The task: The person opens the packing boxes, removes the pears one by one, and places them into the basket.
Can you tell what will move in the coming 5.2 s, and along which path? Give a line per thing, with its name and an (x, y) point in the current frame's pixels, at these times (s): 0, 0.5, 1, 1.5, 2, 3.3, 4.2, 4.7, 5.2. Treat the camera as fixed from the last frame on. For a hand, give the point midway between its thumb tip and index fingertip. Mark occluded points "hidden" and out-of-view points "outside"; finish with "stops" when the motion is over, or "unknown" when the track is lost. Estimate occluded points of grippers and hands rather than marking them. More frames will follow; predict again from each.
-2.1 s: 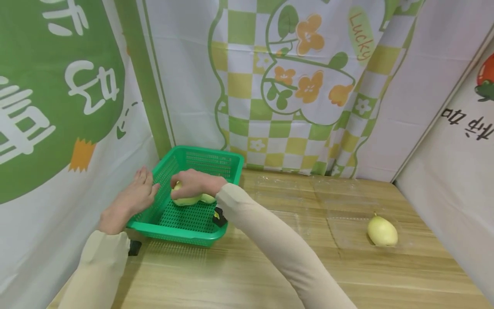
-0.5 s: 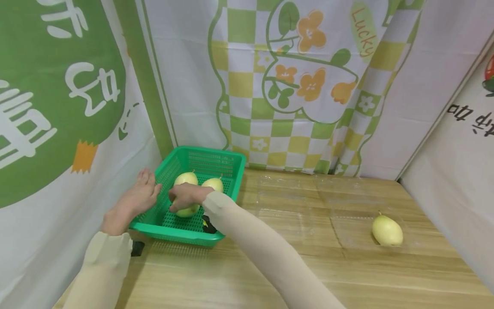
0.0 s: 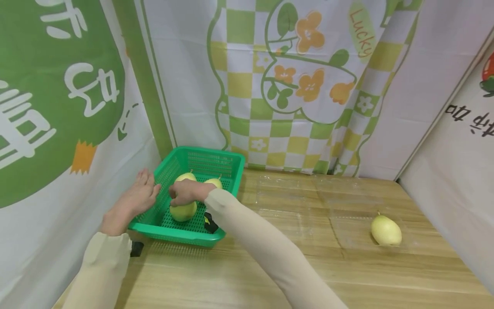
right hand: (167, 201) (169, 195) (182, 185) (204, 187) (230, 189) (313, 194) (348, 211) (353, 216) (355, 221)

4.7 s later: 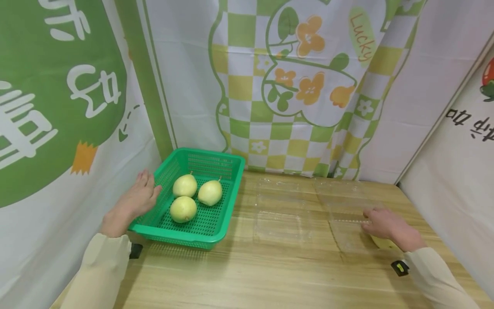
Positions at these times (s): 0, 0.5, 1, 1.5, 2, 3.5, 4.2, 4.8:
pale yellow pear: (384, 237) (382, 235) (382, 233) (380, 232) (379, 221) (327, 187) (297, 180) (264, 178)
right hand: (353, 219) (355, 225) (353, 224) (354, 228) (355, 218) (304, 186) (275, 179) (244, 179)

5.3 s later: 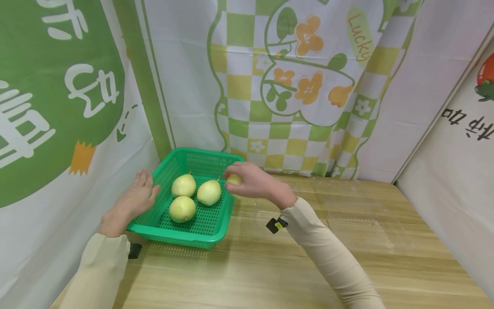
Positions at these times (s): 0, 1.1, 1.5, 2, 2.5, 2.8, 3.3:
pale yellow pear: (238, 182) (209, 199) (207, 204) (206, 210) (208, 216) (205, 220) (205, 220)
right hand: (220, 182) (191, 195) (187, 202) (186, 209) (188, 212) (188, 206) unknown

